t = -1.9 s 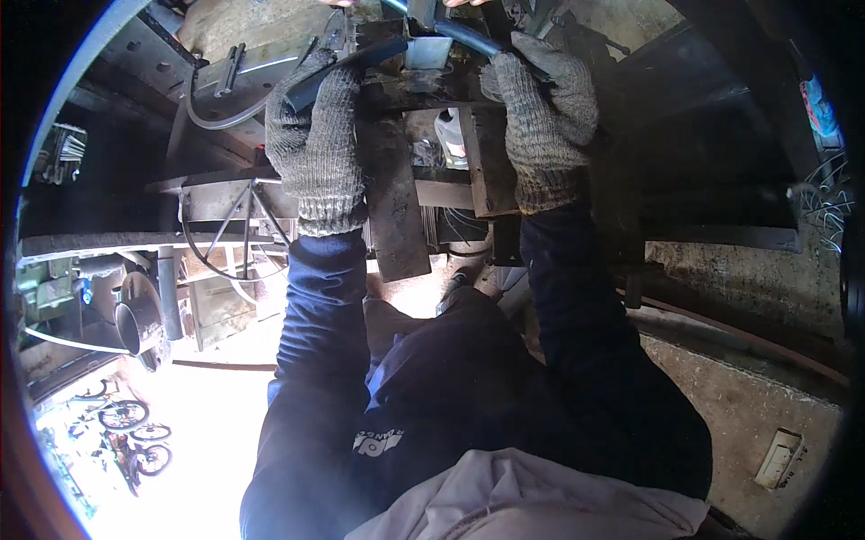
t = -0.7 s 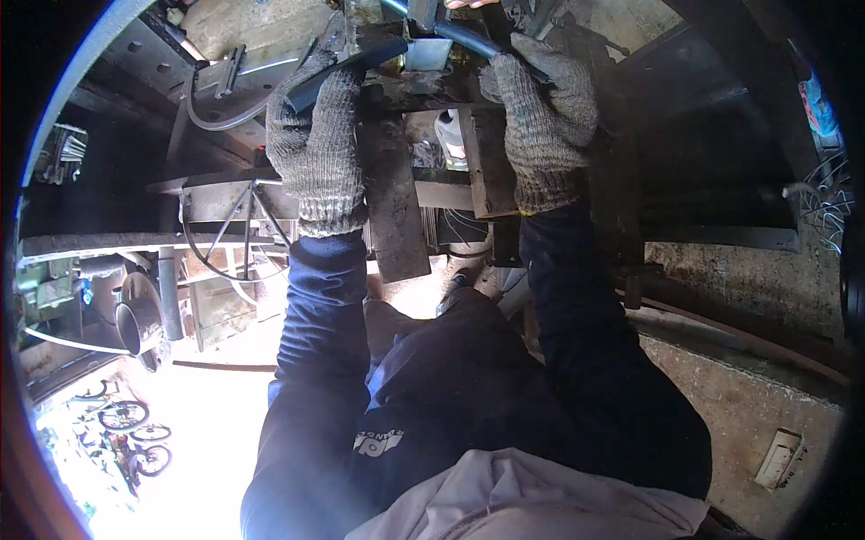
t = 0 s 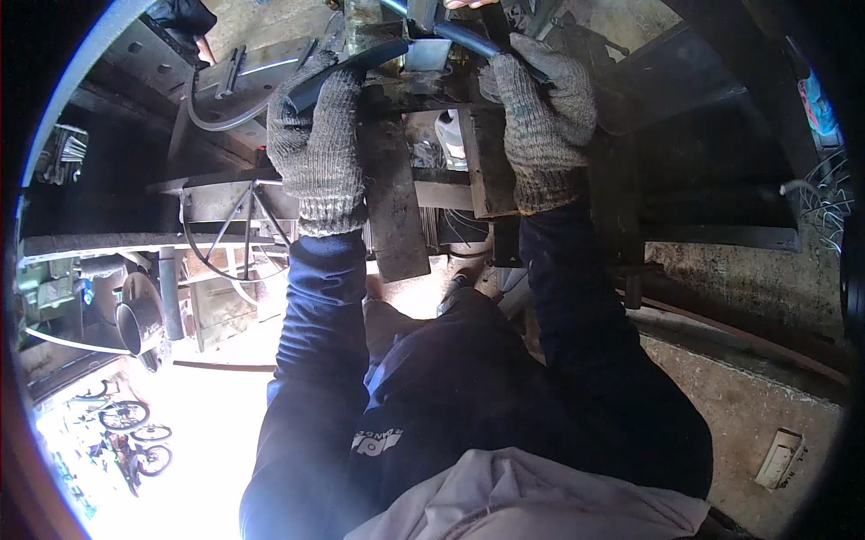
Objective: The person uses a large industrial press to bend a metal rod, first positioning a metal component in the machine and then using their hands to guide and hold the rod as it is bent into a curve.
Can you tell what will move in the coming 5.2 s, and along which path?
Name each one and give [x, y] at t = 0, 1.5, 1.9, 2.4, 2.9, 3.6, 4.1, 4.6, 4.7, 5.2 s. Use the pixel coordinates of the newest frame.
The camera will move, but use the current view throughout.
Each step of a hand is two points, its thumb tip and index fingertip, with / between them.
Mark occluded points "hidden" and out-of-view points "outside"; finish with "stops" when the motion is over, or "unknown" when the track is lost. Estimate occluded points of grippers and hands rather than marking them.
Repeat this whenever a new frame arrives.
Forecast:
short curved dark metal tube: [346, 67] [346, 68] [356, 53] [370, 50] [371, 50] [365, 34] [365, 27] [374, 46] stops
left hand: [346, 77]/[329, 59] [342, 76]/[328, 63] [359, 66]/[337, 52] [370, 67]/[348, 52] [370, 64]/[352, 46] [386, 39]/[347, 30] [388, 32]/[356, 21] [380, 60]/[358, 44] [375, 61]/[355, 46] [382, 58]/[360, 41]

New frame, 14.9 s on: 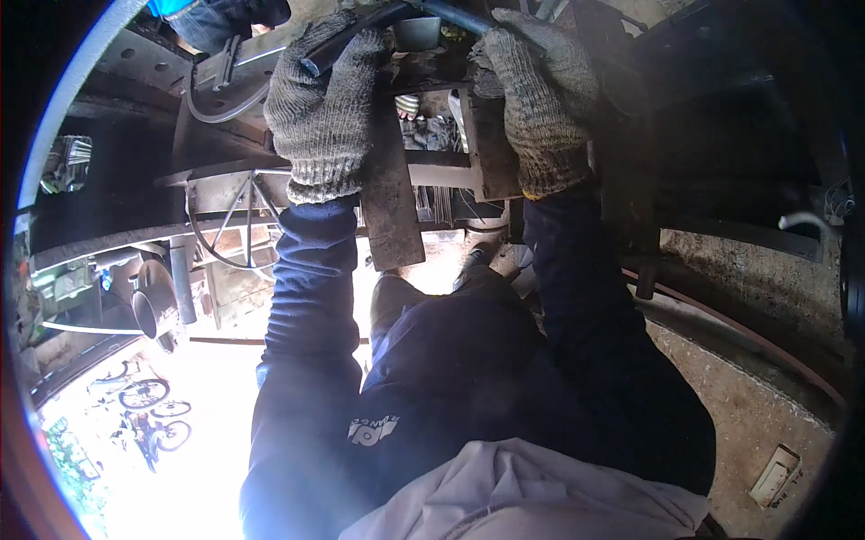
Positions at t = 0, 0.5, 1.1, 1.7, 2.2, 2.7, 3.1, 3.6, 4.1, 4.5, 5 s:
left hand: [371, 37]/[358, 24] [369, 37]/[356, 23] [370, 34]/[357, 20] [367, 35]/[356, 19] [373, 39]/[363, 25] [368, 42]/[352, 27] [377, 40]/[356, 21] [381, 28]/[378, 8] [374, 32]/[371, 11] [369, 34]/[345, 19] [400, 53]/[376, 20]
right hand: [507, 43]/[509, 18] [505, 42]/[509, 19] [496, 42]/[501, 24] [494, 44]/[502, 17] [511, 23]/[509, 15] [495, 30]/[499, 12] [488, 31]/[493, 13] [491, 23]/[493, 12] [489, 17]/[486, 6] [493, 22]/[493, 7] [486, 29]/[492, 13]

